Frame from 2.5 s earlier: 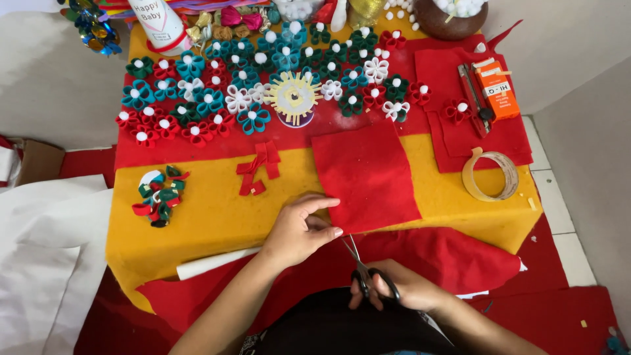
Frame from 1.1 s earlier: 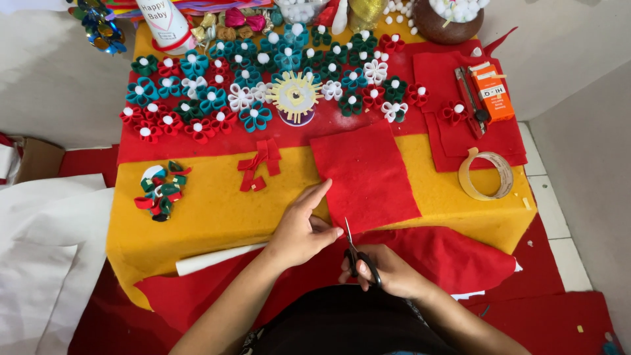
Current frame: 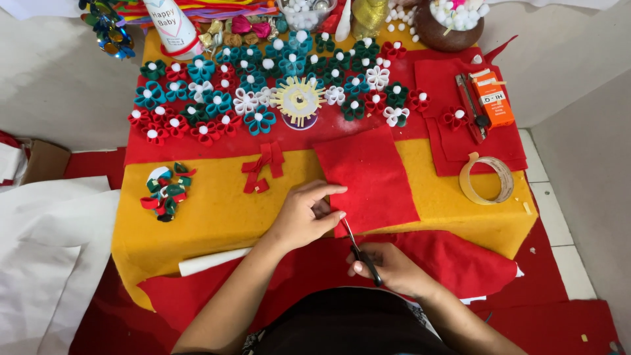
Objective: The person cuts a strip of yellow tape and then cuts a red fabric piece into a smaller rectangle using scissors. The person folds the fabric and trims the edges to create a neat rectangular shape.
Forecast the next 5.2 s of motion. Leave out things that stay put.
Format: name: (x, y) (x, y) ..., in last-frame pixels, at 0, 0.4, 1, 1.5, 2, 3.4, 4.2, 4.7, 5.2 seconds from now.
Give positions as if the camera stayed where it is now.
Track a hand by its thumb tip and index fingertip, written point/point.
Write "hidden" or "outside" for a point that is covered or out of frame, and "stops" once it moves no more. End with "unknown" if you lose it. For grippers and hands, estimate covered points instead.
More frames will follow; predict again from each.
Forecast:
red felt rectangle: (366, 179) (367, 179) (369, 180) (364, 178) (352, 188) (357, 193) (354, 224) (358, 243) (356, 246)
black-handled scissors: (358, 252) (359, 254) (357, 250) (362, 252) (430, 230) (369, 214) (417, 176) (403, 171) (403, 171)
left hand: (344, 214)/(347, 192) (340, 215)/(334, 166) (345, 225)/(332, 163) (340, 223)/(326, 161) (322, 222)/(330, 168) (349, 201)/(341, 161) (350, 226)/(360, 191) (356, 241)/(368, 207) (356, 239)/(369, 205)
right hand: (352, 265)/(347, 264) (354, 265)/(348, 256) (359, 258)/(348, 259) (369, 254)/(349, 263) (435, 234)/(427, 252) (347, 231)/(361, 198) (419, 200)/(438, 175) (371, 212)/(372, 200) (367, 213)/(373, 208)

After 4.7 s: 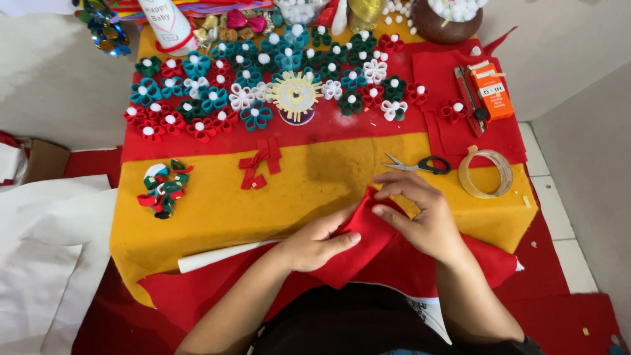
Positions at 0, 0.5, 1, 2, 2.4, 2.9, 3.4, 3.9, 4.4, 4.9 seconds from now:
red felt rectangle: (360, 240) (358, 243) (374, 204) (374, 209) (374, 207) (372, 208) (357, 201) (345, 221) (342, 214) (339, 199)
left hand: (358, 238)/(369, 203) (357, 236)/(371, 202) (335, 215)/(337, 192) (316, 200)/(336, 199) (314, 209)/(329, 223) (328, 205)/(336, 212) (325, 202)/(332, 194) (342, 217)/(340, 211) (316, 194)/(314, 192) (313, 188)/(306, 155)
right hand: (372, 209)/(374, 197) (369, 209)/(375, 204) (420, 171)/(429, 175) (425, 170)/(431, 176) (426, 168)/(430, 174) (423, 168)/(428, 174) (401, 185)/(432, 162) (350, 223)/(354, 217) (371, 212)/(367, 208) (379, 200)/(374, 195)

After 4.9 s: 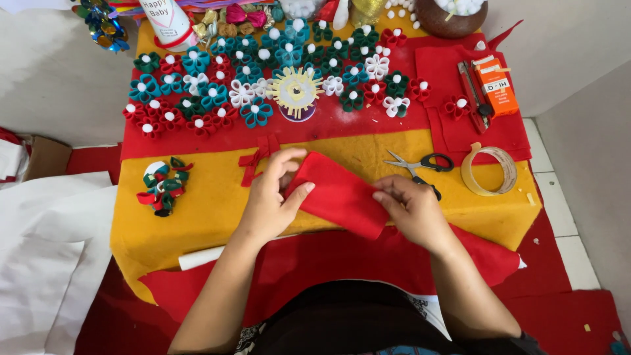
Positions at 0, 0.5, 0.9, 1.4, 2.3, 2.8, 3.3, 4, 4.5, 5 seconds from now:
red felt rectangle: (339, 195) (341, 186) (352, 186) (347, 187) (341, 185) (340, 185) (354, 187) (351, 192) (351, 194) (345, 194)
black-handled scissors: (417, 168) (417, 168) (417, 168) (417, 168) (417, 168) (417, 168) (417, 168) (427, 182) (431, 182) (407, 191)
left hand: (314, 185)/(306, 151) (318, 191)/(321, 177) (316, 190)/(319, 173) (312, 188)/(313, 174) (363, 230)/(370, 183) (363, 226)/(371, 187) (374, 223)/(364, 180) (370, 255)/(361, 277) (362, 223)/(376, 231) (353, 223)/(338, 214)
right hand: (380, 196)/(375, 191) (349, 200)/(347, 179) (306, 242)/(318, 198) (362, 243)/(366, 207) (374, 180)/(379, 163) (374, 182)/(377, 170) (391, 190)/(396, 190) (441, 207)/(439, 180) (442, 208)/(444, 191) (415, 214)/(423, 223)

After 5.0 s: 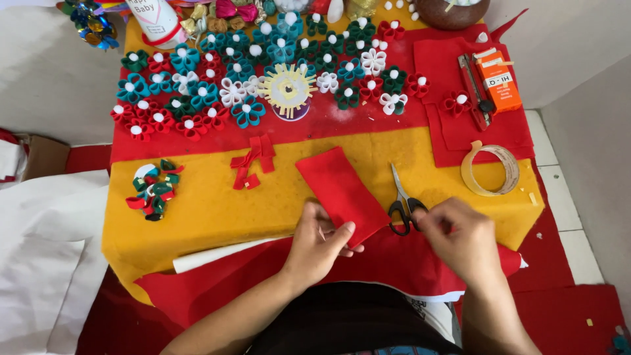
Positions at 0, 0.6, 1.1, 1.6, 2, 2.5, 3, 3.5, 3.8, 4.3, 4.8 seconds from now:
red felt rectangle: (342, 195) (337, 196) (350, 219) (368, 237) (365, 249) (365, 239) (359, 251) (356, 255) (356, 257) (379, 239) (373, 250)
black-handled scissors: (403, 200) (410, 206) (432, 200) (450, 199) (453, 210) (444, 190) (435, 193) (398, 200) (409, 204) (445, 185) (425, 192)
left hand: (351, 225)/(336, 215) (334, 217)/(340, 200) (342, 242)/(337, 179) (351, 253)/(361, 219) (353, 239)/(361, 209) (358, 246)/(351, 187) (356, 262)/(374, 205) (351, 263)/(370, 217) (348, 259)/(368, 229) (350, 258)/(376, 246) (337, 292)/(381, 255)
right hand: (415, 215)/(424, 224) (414, 227)/(428, 214) (403, 222)/(407, 194) (396, 206)/(421, 184) (401, 211)/(427, 190) (394, 204)/(420, 173) (377, 206)/(407, 170) (373, 215)/(385, 181) (375, 222)/(385, 181) (396, 194)/(420, 164) (384, 202)/(400, 172)

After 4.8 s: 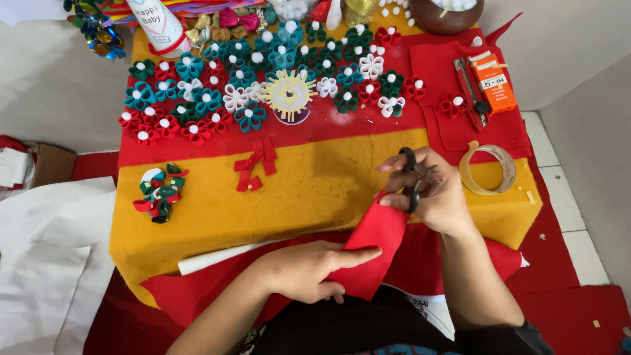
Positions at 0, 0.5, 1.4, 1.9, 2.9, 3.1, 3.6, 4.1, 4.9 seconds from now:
red felt rectangle: (373, 247) (322, 173) (307, 180) (284, 172) (302, 172) (303, 171) (302, 173) stops
black-handled scissors: (414, 180) (429, 168) (393, 203) (378, 239) (378, 239) (378, 239) (379, 243) (378, 240) (378, 237)
left hand: (339, 289)/(381, 252) (330, 210)/(330, 172) (330, 218)/(298, 161) (316, 213)/(262, 149) (335, 217)/(295, 161) (337, 213)/(320, 177) (342, 212)/(317, 171) stops
right hand: (383, 200)/(398, 171) (402, 188)/(407, 164) (360, 215)/(374, 193) (366, 259)/(357, 233) (370, 263)/(365, 255) (369, 261)/(366, 253) (376, 265)/(361, 254) (373, 262)/(365, 254) (367, 259)/(384, 259)

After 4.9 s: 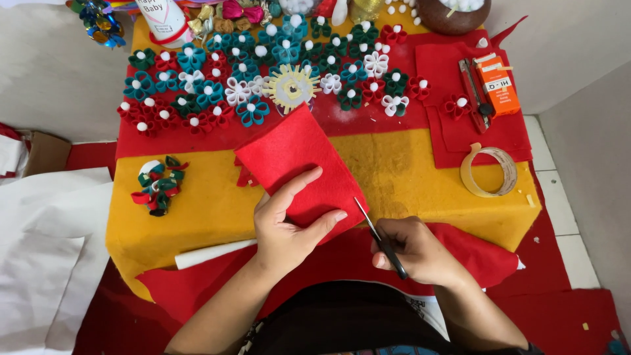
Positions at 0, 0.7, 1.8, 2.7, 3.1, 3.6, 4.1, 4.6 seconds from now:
red felt rectangle: (301, 172) (309, 179) (308, 183) (316, 186) (327, 191) (330, 192) (334, 195) (335, 195)
black-handled scissors: (378, 237) (382, 244) (376, 243) (378, 243) (383, 246) stops
left hand: (342, 210)/(317, 172) (346, 218)/(325, 177) (350, 210)/(326, 180) (355, 208)/(335, 189) (361, 213)/(346, 189) (353, 206)/(350, 193) (360, 211)/(352, 179) (366, 210)/(352, 185)
right hand: (367, 258)/(383, 258) (374, 264)/(370, 259) (370, 263)/(374, 261) (372, 265)/(378, 263) (374, 267)/(366, 258) (370, 263)/(377, 261) (375, 265)/(374, 259) (380, 263)/(375, 256)

